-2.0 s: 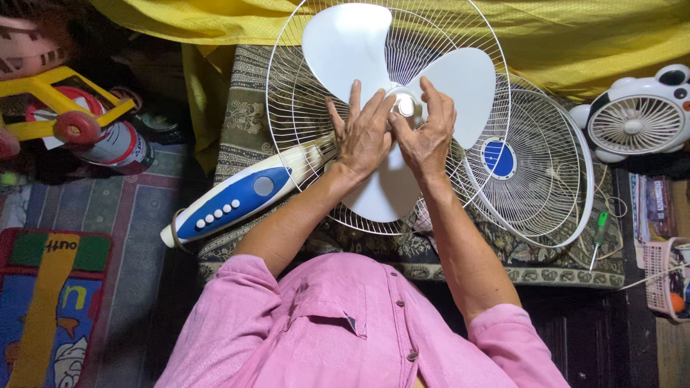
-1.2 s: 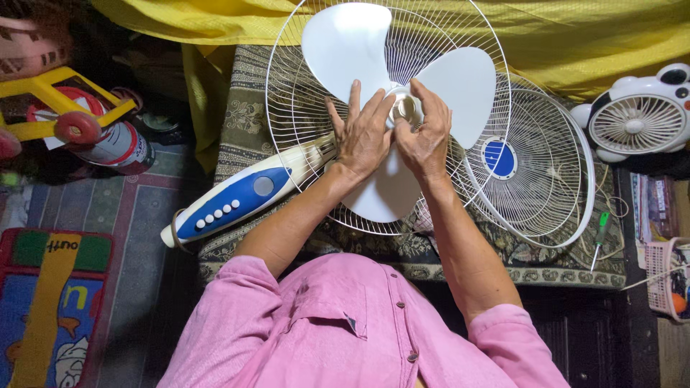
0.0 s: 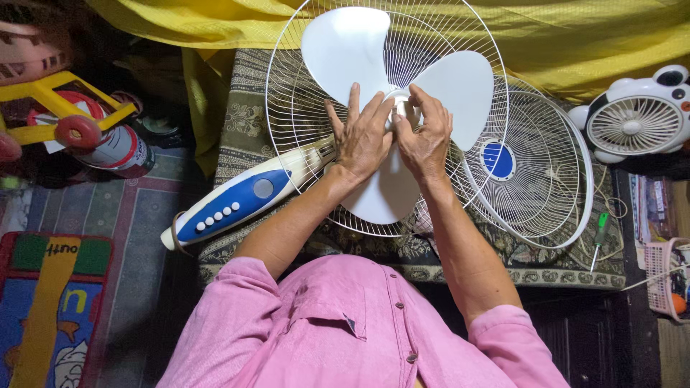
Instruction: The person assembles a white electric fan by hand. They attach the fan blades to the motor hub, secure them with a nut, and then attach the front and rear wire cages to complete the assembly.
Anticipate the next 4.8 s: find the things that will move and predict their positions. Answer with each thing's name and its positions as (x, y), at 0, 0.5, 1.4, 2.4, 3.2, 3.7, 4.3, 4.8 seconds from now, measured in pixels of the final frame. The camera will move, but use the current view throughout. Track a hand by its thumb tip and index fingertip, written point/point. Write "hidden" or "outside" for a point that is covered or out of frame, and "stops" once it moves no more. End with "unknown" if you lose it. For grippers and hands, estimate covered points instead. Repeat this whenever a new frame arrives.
white blade cap nut: (403, 108) (400, 108) (397, 109) (399, 111) (369, 117) stops
white and blue three-blade fan with rear cage: (388, 117) (386, 117) (389, 114) (393, 111) (387, 119) (377, 128) (362, 131) (350, 121)
left hand: (392, 136)/(394, 102) (391, 137)/(392, 100) (389, 136)/(394, 98) (385, 137)/(392, 99) (380, 141)/(385, 101) (365, 149)/(379, 114) (357, 152)/(365, 116) (347, 143)/(354, 104)
right hand: (400, 114)/(414, 86) (392, 117)/(405, 104) (398, 118)/(400, 100) (400, 115)/(401, 101) (429, 132)/(439, 112) (408, 138)/(414, 118) (416, 158)/(416, 144) (437, 174)/(436, 164)

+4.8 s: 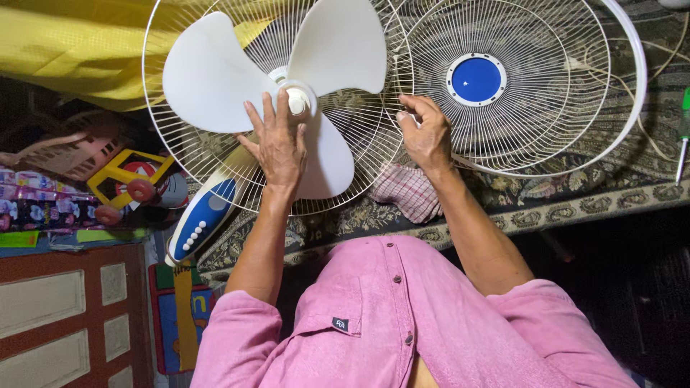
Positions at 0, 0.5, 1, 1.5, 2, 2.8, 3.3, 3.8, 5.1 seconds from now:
white plastic cage rim ring: (528, 78) (528, 78) (528, 78) (526, 73) (550, 68) (532, 64) (407, 67) (367, 84) (277, 96)
left hand: (305, 127)/(284, 92) (298, 119)/(275, 83) (303, 120)/(280, 86) (300, 115)/(278, 81) (302, 121)/(287, 86) (334, 136)/(309, 104) (338, 82)/(323, 63) (249, 87)/(245, 69) (154, 144)/(136, 131)
right hand: (406, 114)/(404, 102) (411, 114)/(413, 100) (409, 123)/(412, 107) (414, 142)/(418, 115) (443, 137)/(445, 113) (439, 119)/(440, 107) (372, 155)/(370, 140) (461, 137)/(483, 116) (416, 108)/(420, 94)

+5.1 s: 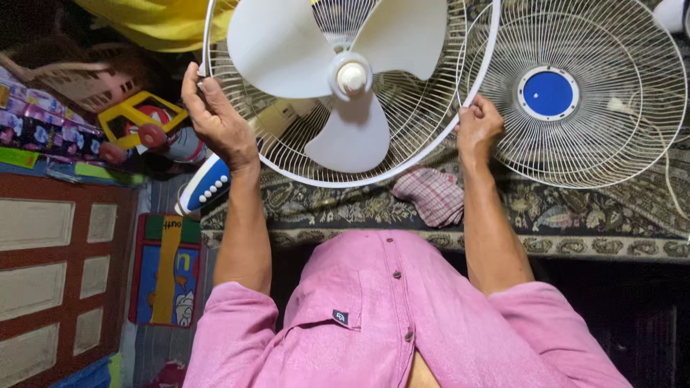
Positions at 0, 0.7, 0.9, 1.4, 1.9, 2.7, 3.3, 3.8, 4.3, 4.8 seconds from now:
white plastic cage rim ring: (350, 59) (342, 60) (343, 61) (339, 57) (337, 58) (340, 55) (342, 52) (344, 60) (342, 77) (342, 69)
left hand: (210, 82)/(193, 65) (202, 83)/(190, 71) (200, 84)/(187, 70) (200, 88)/(189, 74) (198, 89)/(187, 76) (199, 85)/(191, 72) (202, 85)/(193, 70) (205, 94)/(195, 78) (205, 100)/(195, 83) (211, 90)/(196, 73)
right hand: (465, 107)/(472, 94) (455, 107)/(460, 93) (455, 104)/(462, 90) (455, 107)/(461, 94) (467, 99)/(464, 91) (467, 100)/(465, 93) (461, 106)/(465, 95) (465, 104)/(470, 89) (467, 105)/(472, 85) (468, 96)/(476, 76)

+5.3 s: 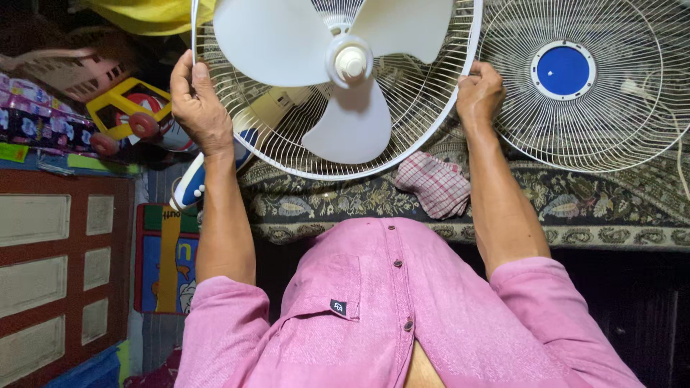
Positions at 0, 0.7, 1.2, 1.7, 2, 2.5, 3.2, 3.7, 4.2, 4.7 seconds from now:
white and blue three-blade fan with rear cage: (342, 72) (338, 76) (338, 78) (339, 76) (338, 71) (342, 63) (346, 57) (348, 64) (347, 68) (347, 76)
white plastic cage rim ring: (337, 48) (332, 45) (334, 46) (339, 47) (335, 41) (340, 35) (348, 32) (347, 38) (346, 42) (344, 52)
left hand: (199, 66)/(189, 52) (190, 41)/(181, 26) (189, 30)/(182, 13) outside outside outside outside outside outside outside
right hand: (465, 80)/(470, 68) (464, 66)/(467, 56) (467, 65)/(468, 59) (464, 53)/(467, 42) (463, 29)/(465, 19) outside outside outside (468, 10)/outside (473, 58)/(476, 39)

